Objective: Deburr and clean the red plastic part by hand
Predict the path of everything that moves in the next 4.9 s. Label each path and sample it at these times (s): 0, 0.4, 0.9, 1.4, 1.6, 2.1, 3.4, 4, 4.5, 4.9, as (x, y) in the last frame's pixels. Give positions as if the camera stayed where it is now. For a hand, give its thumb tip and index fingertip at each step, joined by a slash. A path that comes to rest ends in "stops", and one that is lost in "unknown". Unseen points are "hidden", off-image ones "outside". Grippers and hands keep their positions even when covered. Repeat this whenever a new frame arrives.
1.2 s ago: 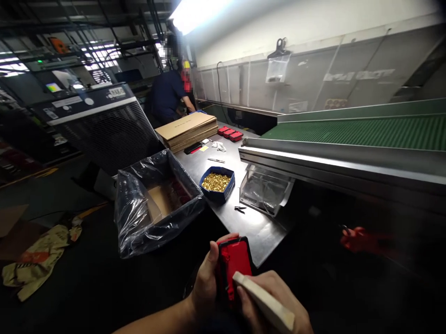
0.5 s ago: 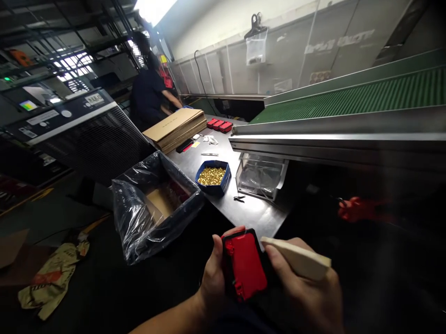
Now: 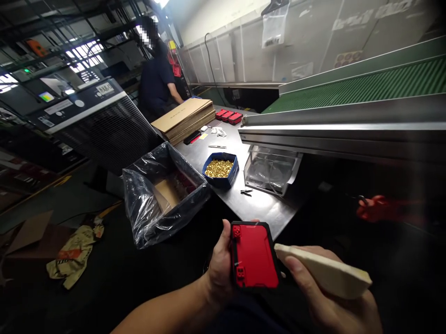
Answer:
red and black plastic part: (254, 255) (254, 263) (256, 260) (250, 258) (249, 249) (255, 257) (243, 253) (211, 248) (211, 254) (215, 268)
beige half-round felt pad: (324, 270) (292, 278) (306, 250) (269, 215) (266, 218) stops
small metal nail clipper: (246, 192) (246, 192) (246, 192) (246, 192) (246, 192) (246, 192) (246, 192) (249, 189) (197, 218) (185, 239)
left hand: (226, 219)/(260, 226) (234, 225)/(260, 231) (228, 221)/(262, 227) (222, 221)/(264, 239) (248, 267)/(243, 218) (254, 306)/(246, 219) (213, 215)/(242, 219) (177, 220)/(209, 214) (175, 221)/(212, 220) (189, 223)/(223, 227)
right hand: (289, 257)/(290, 255) (264, 275)/(262, 269) (294, 243)/(299, 248) (263, 216)/(275, 205) (272, 221)/(264, 223) (267, 274)/(268, 238) unknown

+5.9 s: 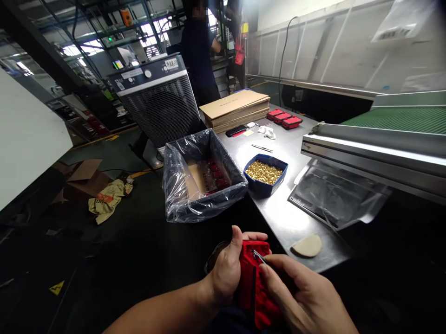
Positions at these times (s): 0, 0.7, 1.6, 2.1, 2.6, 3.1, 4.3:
red and black plastic part: (255, 283) (259, 284) (259, 292) (262, 296) (273, 276) (292, 292) (298, 277)
small metal nail clipper: (259, 257) (262, 258) (267, 259) (269, 261) (328, 284) (314, 261) hidden
left hand: (231, 224)/(264, 238) (235, 228)/(265, 239) (240, 228)/(278, 252) (245, 229)/(294, 259) (237, 227)/(270, 249) outside/(299, 265) (292, 304)/(277, 263)
right hand: (262, 270)/(257, 268) (265, 269)/(258, 271) (284, 274)/(270, 258) (286, 273)/(269, 253) (326, 288)/(310, 271) (321, 257)/(300, 258) unknown

